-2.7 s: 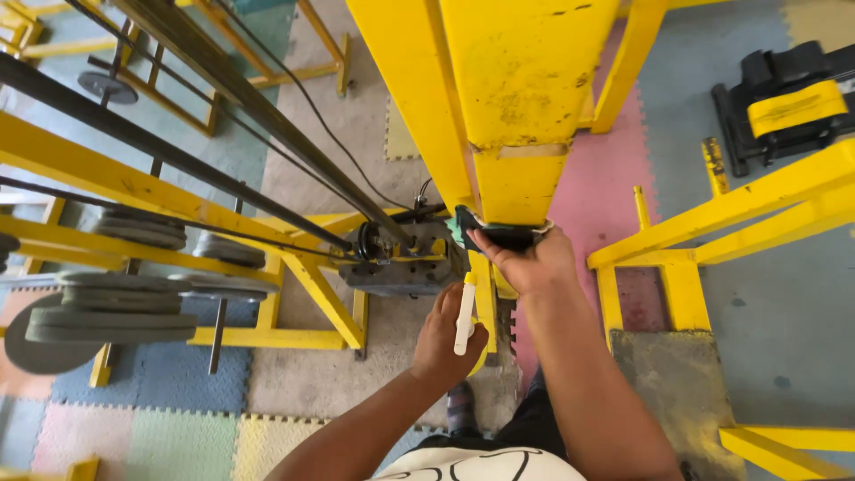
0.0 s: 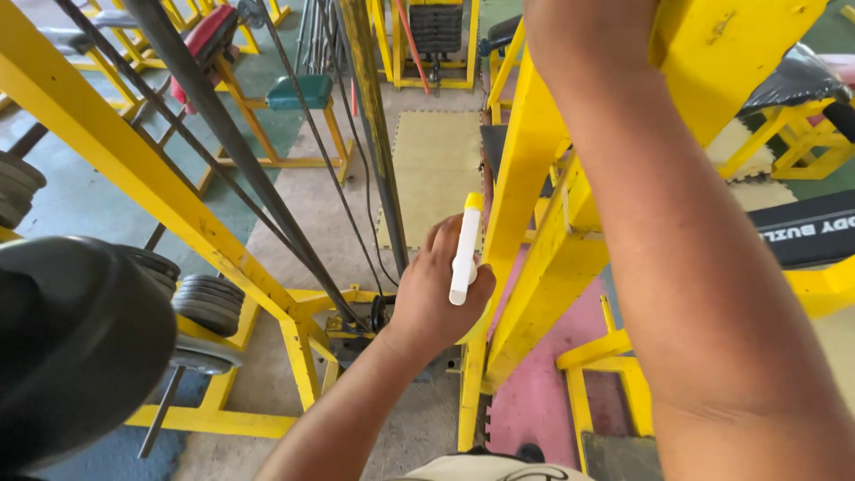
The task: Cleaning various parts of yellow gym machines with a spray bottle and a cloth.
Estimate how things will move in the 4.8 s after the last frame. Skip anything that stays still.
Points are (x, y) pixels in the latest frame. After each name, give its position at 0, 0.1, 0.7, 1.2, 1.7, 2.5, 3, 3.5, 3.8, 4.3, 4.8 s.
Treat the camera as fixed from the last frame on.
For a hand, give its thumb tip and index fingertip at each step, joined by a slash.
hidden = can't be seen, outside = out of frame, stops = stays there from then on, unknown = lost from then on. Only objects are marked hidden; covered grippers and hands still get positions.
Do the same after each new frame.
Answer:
yellow spray bottle with white nozzle: (462, 274) (464, 273) (527, 226) (478, 241) (460, 282) (447, 299) (443, 332) (454, 406) (469, 454) outside outside
multicolored cleaning cloth: hidden hidden (527, 179) (553, 141) (554, 71) (513, 90) (478, 234) (493, 329) (526, 380) (578, 418) (496, 404)
left hand: (482, 271)/(467, 215) (484, 268)/(471, 210) (552, 202)/(534, 167) (503, 224)/(489, 169) (473, 268)/(455, 221) (460, 288)/(443, 246) (458, 321)/(448, 281) (470, 402)/(469, 349) (491, 456)/(498, 395) outside/(531, 428) outside/(448, 440)

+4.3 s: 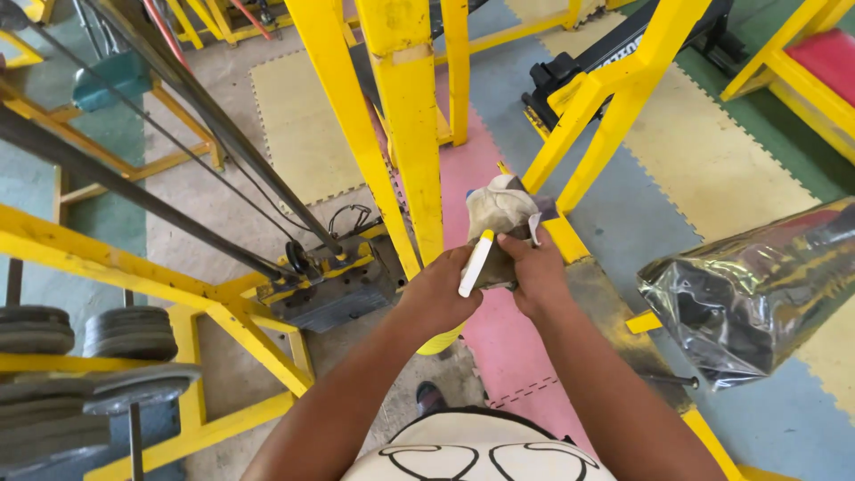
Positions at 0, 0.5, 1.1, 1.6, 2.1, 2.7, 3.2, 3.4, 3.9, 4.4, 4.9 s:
yellow spray bottle with white nozzle: (460, 297) (414, 325) (321, 452) outside outside outside outside outside outside outside outside
multicolored cleaning cloth: (504, 224) (438, 242) (300, 374) outside outside outside outside outside outside outside outside
left hand: (475, 291)/(469, 244) (424, 315)/(406, 280) (330, 445)/(297, 423) outside outside outside outside outside outside outside outside
right hand: (500, 237)/(509, 217) (443, 258)/(441, 232) (314, 384)/(299, 361) outside outside outside outside outside outside outside outside

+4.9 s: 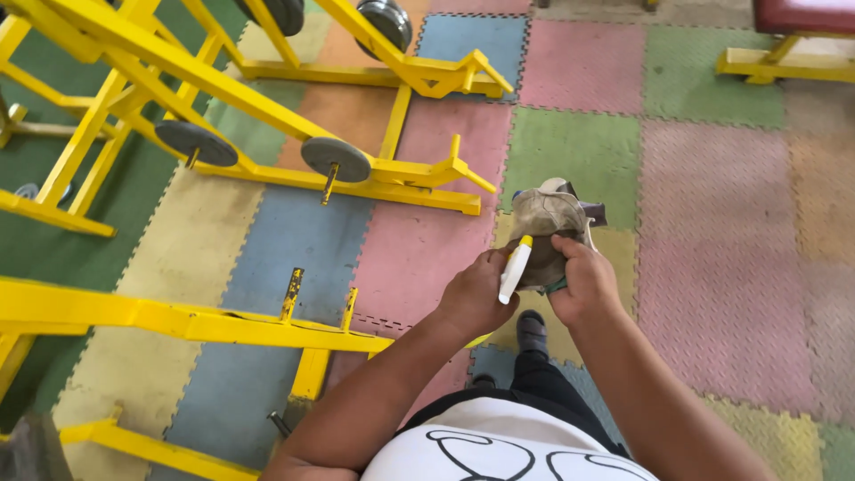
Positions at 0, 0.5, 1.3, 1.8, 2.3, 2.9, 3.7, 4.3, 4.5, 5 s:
yellow spray bottle with white nozzle: (505, 293) (492, 203) (381, 139) (282, 175) (212, 223) (175, 260) (169, 265) (155, 261) (164, 258) (160, 256)
multicolored cleaning cloth: (553, 231) (516, 138) (366, 91) (266, 131) (186, 176) (131, 214) (106, 277) (115, 275) (112, 280) (132, 281)
left hand: (514, 298)/(510, 247) (500, 206)/(482, 176) (388, 136)/(360, 128) (282, 160)/(258, 166) (203, 210)/(185, 224) (162, 251)/(152, 266) (161, 258)/(142, 278) (148, 254)/(130, 272) stops
right hand: (559, 237)/(553, 228) (523, 142)/(517, 138) (373, 86)/(362, 83) (267, 121)/(259, 125) (186, 168)/(183, 172) (134, 212)/(127, 215) (124, 283)/(101, 295) (149, 271)/(121, 289) (138, 285)/(115, 301) (165, 277)/(140, 296)

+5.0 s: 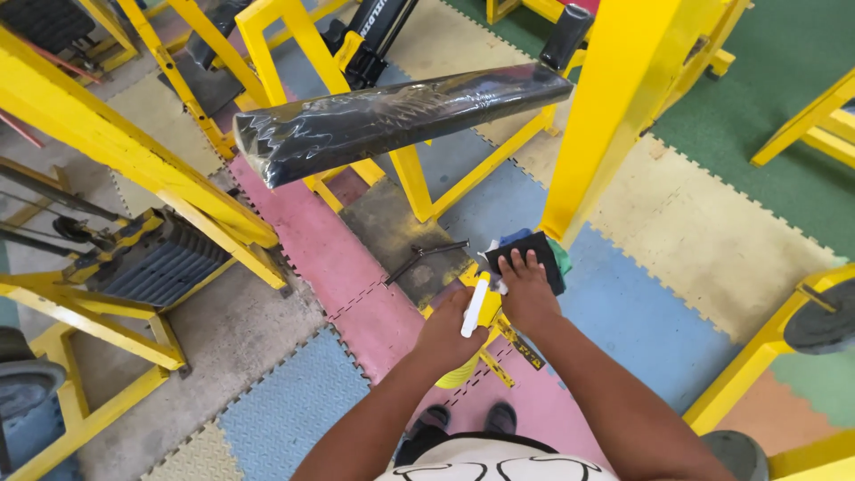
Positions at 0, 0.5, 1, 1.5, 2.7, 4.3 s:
yellow spray bottle with white nozzle: (466, 334) (467, 345) (456, 348) (466, 333) (497, 311) (496, 293)
multicolored cleaning cloth: (529, 259) (543, 277) (567, 303) (617, 296) (583, 255) hidden
left hand: (482, 329)/(475, 293) (483, 343)/(479, 301) (469, 350)/(476, 304) (482, 330)/(491, 288) (511, 314)/(520, 273) (514, 296)/(525, 246)
right hand: (506, 293)/(503, 257) (519, 298)/(518, 267) (541, 326)/(542, 294) (659, 294)/(646, 283) (541, 278)/(550, 249) unknown

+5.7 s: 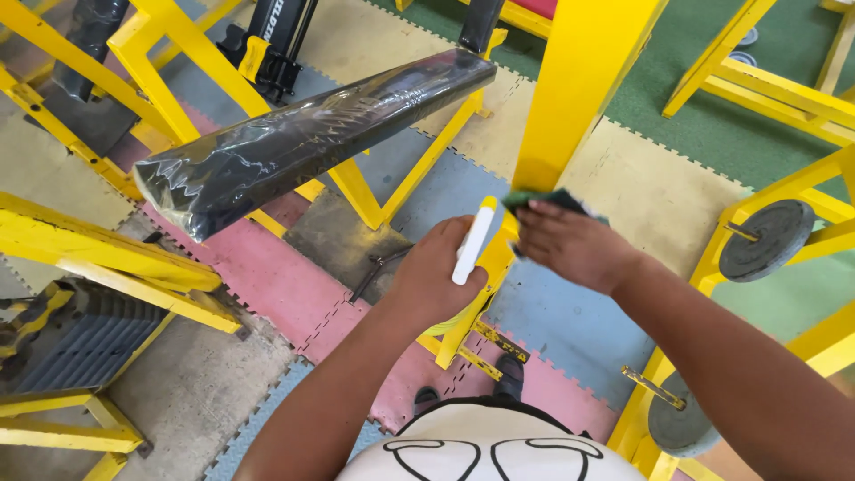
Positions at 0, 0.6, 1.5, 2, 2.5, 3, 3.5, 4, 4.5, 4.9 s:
yellow spray bottle with white nozzle: (461, 277) (497, 252) (447, 286) (451, 286) (445, 288) (451, 293) (447, 300) (450, 309) (446, 324) (442, 327)
multicolored cleaning cloth: (552, 210) (650, 167) (526, 226) (480, 27) (547, 108) (508, 206) (500, 257) (494, 238) (509, 312) (544, 304)
left hand: (477, 270)/(474, 219) (519, 244)/(514, 193) (466, 278)/(464, 230) (472, 277)/(468, 230) (465, 279)/(462, 232) (473, 286)/(469, 237) (465, 294)/(461, 248) (468, 304)/(467, 262) (466, 320)/(470, 269) (467, 317)/(476, 270)
right hand: (544, 248)/(521, 229) (614, 224)/(601, 199) (513, 254)/(494, 229) (557, 67)/(540, 17) (513, 160)/(503, 115) (496, 230)/(478, 199) (479, 287)/(473, 264) (470, 266)/(473, 235) (518, 315)/(523, 295) (582, 296)/(554, 277)

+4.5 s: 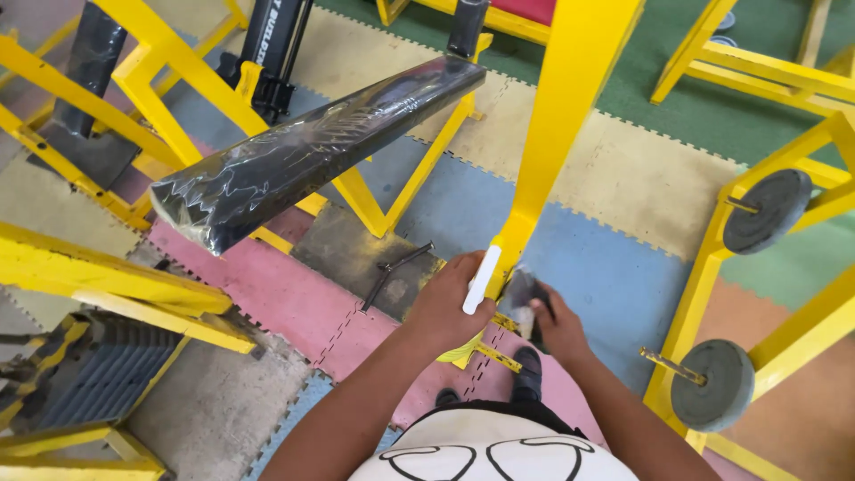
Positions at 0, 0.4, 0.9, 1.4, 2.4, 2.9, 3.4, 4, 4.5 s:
yellow spray bottle with white nozzle: (469, 310) (466, 311) (495, 276) (529, 228) (522, 232) (524, 251) (514, 260) (511, 271) (512, 280)
multicolored cleaning cloth: (525, 299) (559, 286) (565, 235) (557, 201) (506, 136) (512, 149) (511, 161) (510, 175) (504, 232)
left hand: (487, 304)/(487, 255) (489, 299)/(493, 253) (515, 261)/(509, 210) (542, 217)/(506, 175) (528, 217)/(499, 187) (528, 238)/(499, 210) (521, 248)/(491, 221) (519, 256)/(487, 231) (521, 265)/(488, 240)
right hand: (534, 301)/(536, 282) (596, 274)/(567, 259) (602, 220)/(572, 209) (579, 189)/(557, 188) (487, 177)/(506, 132) (500, 189)/(506, 150) unknown

